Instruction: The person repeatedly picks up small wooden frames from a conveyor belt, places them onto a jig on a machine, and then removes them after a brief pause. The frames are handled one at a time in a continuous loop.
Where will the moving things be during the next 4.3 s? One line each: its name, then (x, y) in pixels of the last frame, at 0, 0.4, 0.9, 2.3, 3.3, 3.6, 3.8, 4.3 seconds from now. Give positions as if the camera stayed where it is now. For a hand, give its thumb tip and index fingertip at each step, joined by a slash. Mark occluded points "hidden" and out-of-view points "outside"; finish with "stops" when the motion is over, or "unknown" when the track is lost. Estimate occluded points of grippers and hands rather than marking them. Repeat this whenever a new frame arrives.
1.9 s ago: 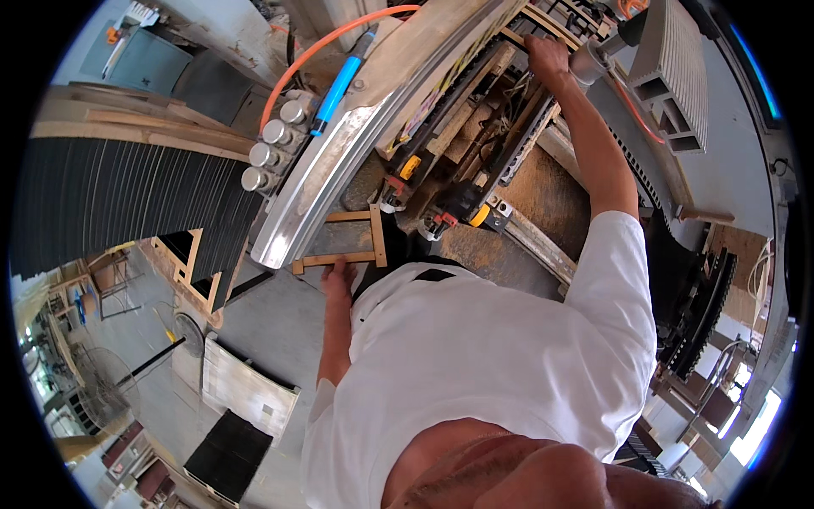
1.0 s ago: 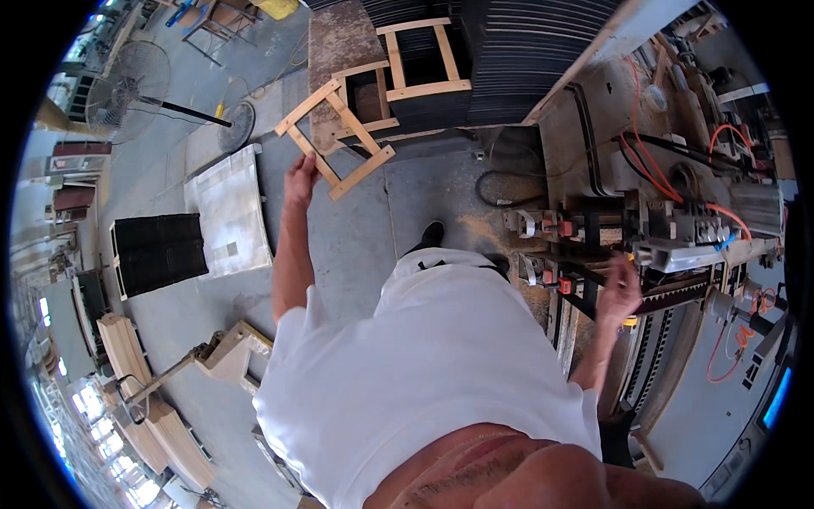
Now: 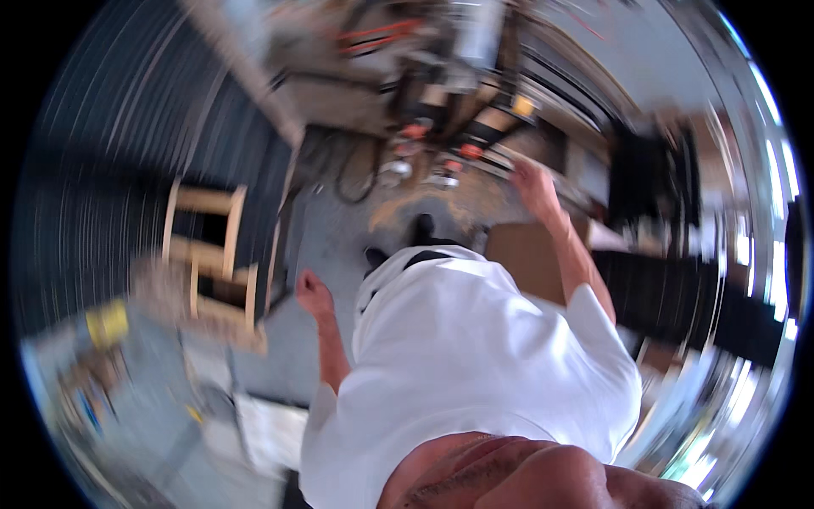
small wooden frame: outside outside outside (507, 36) (425, 134) (405, 162) (388, 189) (311, 307)
small wooden frame: hidden (712, 288) (720, 227) (541, 41) outside outside outside outside
left hand: (306, 272)/(311, 275) (378, 192)/(378, 191) (394, 201)/(395, 201) (485, 58)/(486, 61) (407, 181)/(406, 184) (394, 199)/(396, 201) (388, 218)/(388, 219) (311, 330)/(309, 328)
right hand: (515, 178)/(515, 166) (708, 281)/(719, 284) (718, 245)/(726, 242) (545, 53)/(540, 44) (495, 3)/outside (495, 2)/(489, 0) outside outside

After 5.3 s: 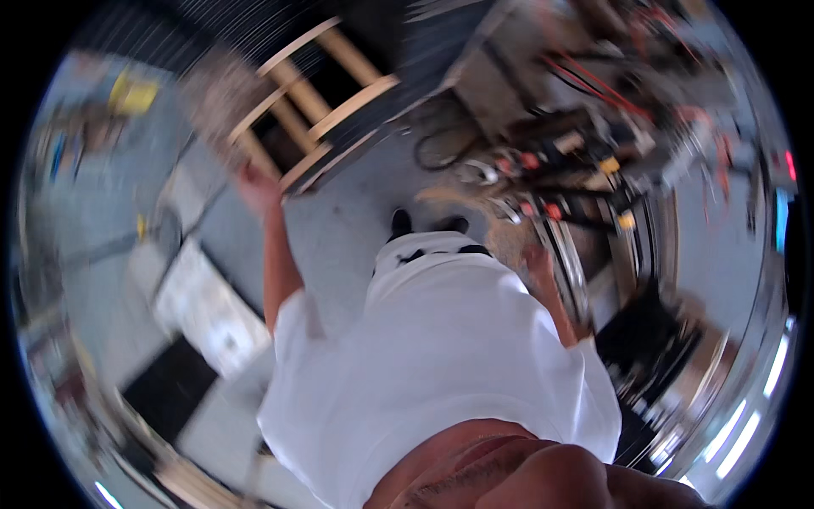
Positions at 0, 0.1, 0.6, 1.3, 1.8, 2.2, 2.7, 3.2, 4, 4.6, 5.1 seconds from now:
small wooden frame: hidden hidden (677, 125) (677, 125) (677, 125) (650, 107) (648, 185) (616, 192) (534, 185) (483, 197) (293, 210)
small wooden frame: hidden hidden (644, 439) (713, 334) (670, 259) (673, 238) (662, 142) (663, 110) (664, 109) (668, 113) (681, 135)
left hand: (255, 165)/(250, 163) (307, 176)/(311, 178) (492, 174)/(492, 172) (510, 180)/(508, 178) (645, 151)/(642, 151) (643, 93)/(639, 97) (600, 183)/(595, 185) (552, 201)/(550, 206) (482, 196)/(477, 198) (433, 215)/(431, 215) (258, 227)/(261, 221)
right hand: (523, 249)/(523, 248) (554, 231)/(556, 226) (648, 436)/(654, 442) (709, 333)/(715, 336) (678, 269)/(679, 268) (672, 249)/(676, 242) (650, 152)/(654, 142) (656, 124)/(654, 112) (659, 117)/(657, 111) (660, 111)/(662, 104) (529, 212)/(527, 200)

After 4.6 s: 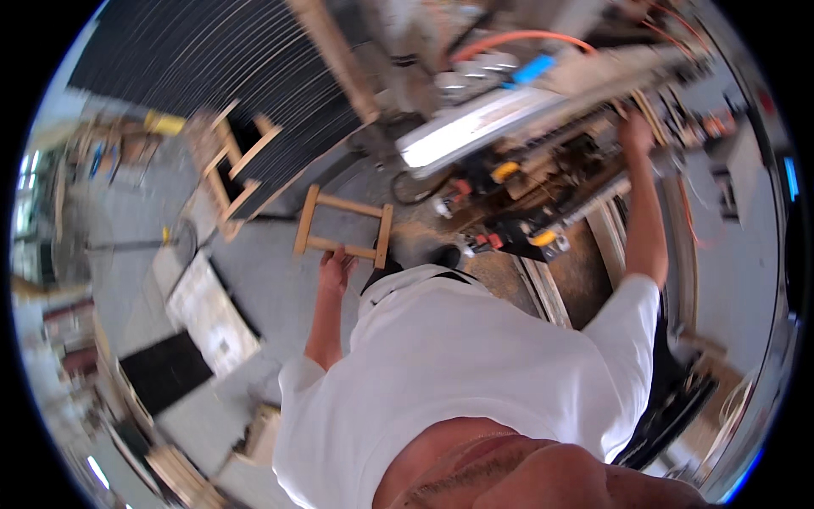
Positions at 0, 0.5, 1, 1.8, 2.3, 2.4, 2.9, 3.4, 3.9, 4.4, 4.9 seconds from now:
small wooden frame: (343, 227) (214, 226) (224, 183) stops
small wooden frame: (636, 117) (637, 134) (637, 134) (637, 134) (637, 134) (637, 134) (637, 134) (627, 118) (610, 155) (521, 214) (472, 208)
small wooden frame: hidden hidden hidden hidden outside outside (680, 370) (620, 353) (650, 315) (619, 163) (617, 150)
left hand: (341, 246)/(343, 246) (215, 239)/(221, 236) (227, 186)/(228, 187) (339, 232)/(334, 236) (373, 207)/(369, 210) (376, 220)/(372, 224) (511, 214)/(511, 218) (621, 115)/(615, 126) (591, 145)/(587, 150) (477, 222)/(480, 227) (431, 223)/(436, 228)
right hand: (622, 116)/(626, 107) (415, 245)/(417, 233) (439, 305)/(443, 304) (567, 390)/(583, 389) outside outside (676, 379)/(688, 377) (608, 335)/(614, 330) (615, 294)/(625, 286) (587, 165)/(585, 152) (591, 159)/(587, 142)

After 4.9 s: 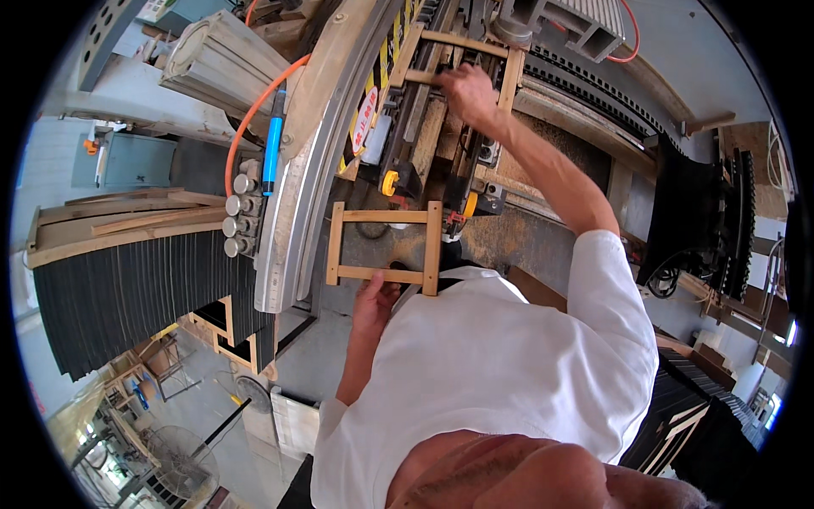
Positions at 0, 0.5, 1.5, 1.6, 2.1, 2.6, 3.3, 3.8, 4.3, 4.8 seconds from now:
small wooden frame: (384, 247) (361, 264) (359, 290) (356, 293) (292, 371) (238, 356) (226, 355) (226, 359) (230, 352) (230, 352)
small wooden frame: (458, 66) (461, 11) (457, 4) (458, 4) (454, 33) stops
small wooden frame: hidden hidden hidden hidden hidden hidden hidden hidden (679, 430) (715, 348)
left hand: (377, 272)/(386, 270) (362, 283)/(368, 283) (366, 303)/(370, 304) (363, 304)/(367, 305) (306, 380)/(308, 375) (237, 364)/(243, 360) (262, 342)/(247, 339) (266, 348)/(255, 345) (347, 283)/(348, 272) (376, 274)/(378, 265)
right hand: (455, 89)/(438, 78) (461, 32)/(448, 25) (462, 20)/(446, 17) (462, 19)/(449, 17) (402, 94)/(395, 79) (432, 288)/(431, 281) (418, 287)/(420, 288) (451, 279)/(454, 270) (661, 440)/(673, 440) (696, 367)/(709, 360)

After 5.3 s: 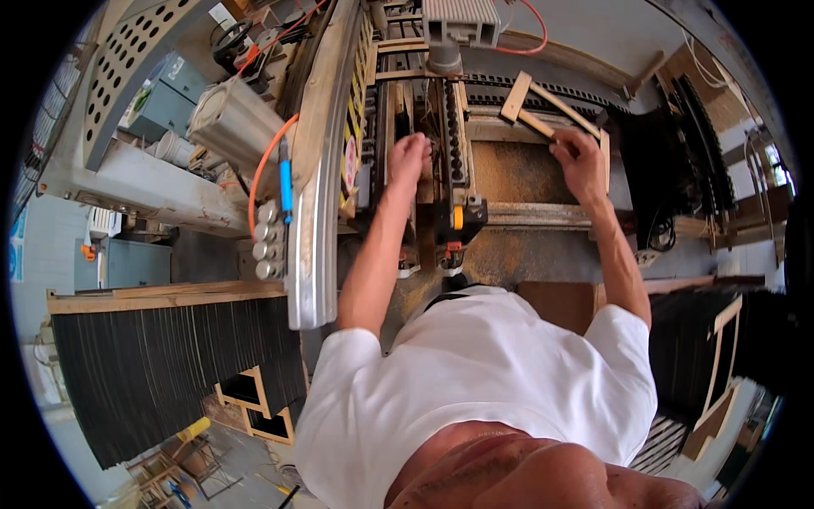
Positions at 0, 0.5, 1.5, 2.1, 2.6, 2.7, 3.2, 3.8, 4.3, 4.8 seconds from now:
small wooden frame: (404, 61) (380, 69) (389, 277) (379, 305) (377, 311) (376, 320) (327, 394) (275, 431) (261, 434) (267, 429)
small wooden frame: (557, 123) (514, 132) (398, 62) (394, 57) (392, 57) (393, 54) (399, 56) (389, 91) stops
left hand: (421, 136)/(424, 137) (392, 79)/(398, 78) (398, 307)/(402, 307) (389, 323)/(393, 324) (389, 321)/(392, 324) (389, 330)/(392, 331) (342, 406)/(344, 401) (273, 444)/(277, 441) (289, 420)/(275, 420) (301, 416)/(286, 417)
right hand: (557, 150)/(558, 138) (524, 157)/(523, 146) (403, 81)/(393, 80) (399, 71)/(393, 73) (399, 69)/(392, 69) (401, 70)/(397, 68) (382, 63)/(381, 57) (432, 309)/(426, 303) (479, 302)/(479, 306) (463, 311)/(461, 302)

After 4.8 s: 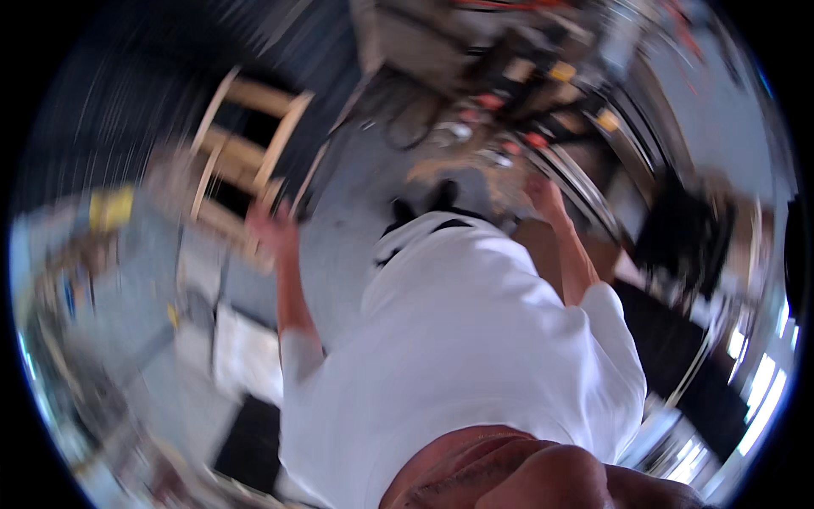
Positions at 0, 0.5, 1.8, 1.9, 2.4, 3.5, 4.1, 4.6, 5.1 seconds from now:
small wooden frame: (628, 12) (628, 12) outside (601, 1) (617, 90) (511, 123) (466, 147) (280, 260) (234, 200)
small wooden frame: hidden (709, 346) (687, 122) (683, 108) (624, 27) outside outside (633, 14) (633, 14)
left hand: (289, 203)/(268, 198) (450, 149)/(449, 139) outside/(592, 1) (592, 13)/(592, 15) (554, 109)/(552, 115) (470, 156)/(466, 159) (434, 184)/(434, 184) (272, 286)/(280, 278) (221, 221)/(222, 222)
right hand: (527, 189)/(527, 181) (705, 343)/(711, 347) (677, 148)/(678, 143) (674, 136)/(675, 130) (603, 37)/(601, 29) (605, 5)/(600, 1) (606, 4)/(603, 1) (534, 110)/(529, 102) (513, 205)/(512, 199)

